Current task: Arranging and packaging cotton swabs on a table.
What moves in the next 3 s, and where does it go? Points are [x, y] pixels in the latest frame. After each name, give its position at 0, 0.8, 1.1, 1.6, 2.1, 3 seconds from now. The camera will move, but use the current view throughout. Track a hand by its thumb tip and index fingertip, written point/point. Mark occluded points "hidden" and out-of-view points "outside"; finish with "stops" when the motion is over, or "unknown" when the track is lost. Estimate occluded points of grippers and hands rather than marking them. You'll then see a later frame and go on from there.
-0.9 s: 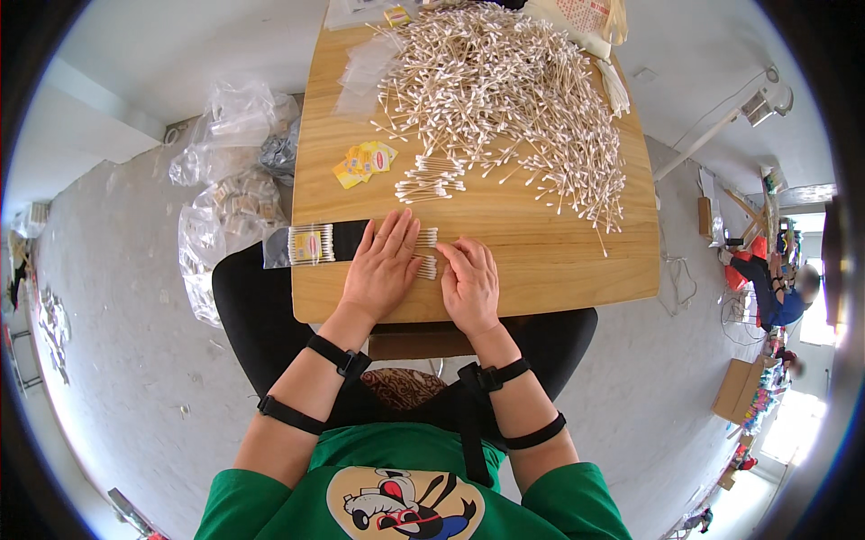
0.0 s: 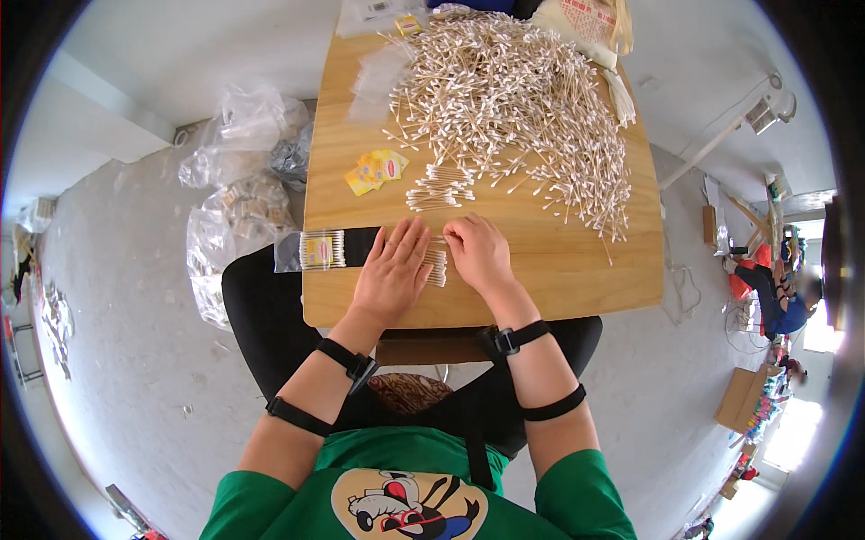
row of cotton swabs: [430, 259] [426, 251] [426, 251] [429, 253] [400, 253] [370, 249]
right hand: [452, 232]/[452, 232] [434, 272]/[435, 235] [430, 273]/[434, 236] [425, 275]/[436, 235] [404, 271]/[418, 230] [377, 267]/[388, 226]

